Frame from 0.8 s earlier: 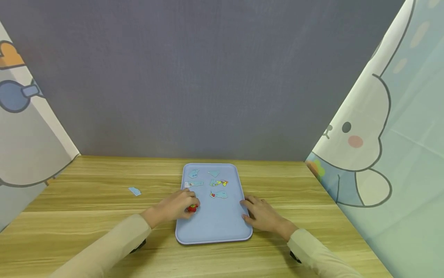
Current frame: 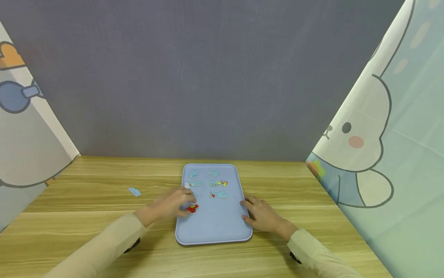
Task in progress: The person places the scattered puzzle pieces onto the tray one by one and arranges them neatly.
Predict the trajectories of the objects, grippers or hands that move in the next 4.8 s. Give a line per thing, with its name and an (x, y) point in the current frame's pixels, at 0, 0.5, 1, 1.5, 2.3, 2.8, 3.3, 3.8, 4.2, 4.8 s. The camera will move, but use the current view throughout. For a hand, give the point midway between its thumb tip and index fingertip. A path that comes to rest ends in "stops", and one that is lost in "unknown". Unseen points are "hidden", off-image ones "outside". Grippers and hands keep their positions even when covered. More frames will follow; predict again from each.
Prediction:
left hand: (189, 213) (178, 207) (161, 203) (146, 197) (132, 196) (131, 197) (130, 197) stops

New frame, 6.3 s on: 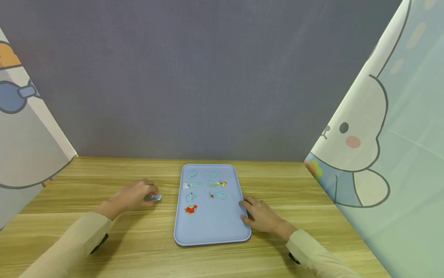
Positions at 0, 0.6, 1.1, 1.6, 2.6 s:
light blue puzzle piece: (155, 198) (171, 201) (182, 204) (200, 208) (217, 206)
left hand: (150, 204) (165, 207) (180, 209) (196, 212) (215, 211)

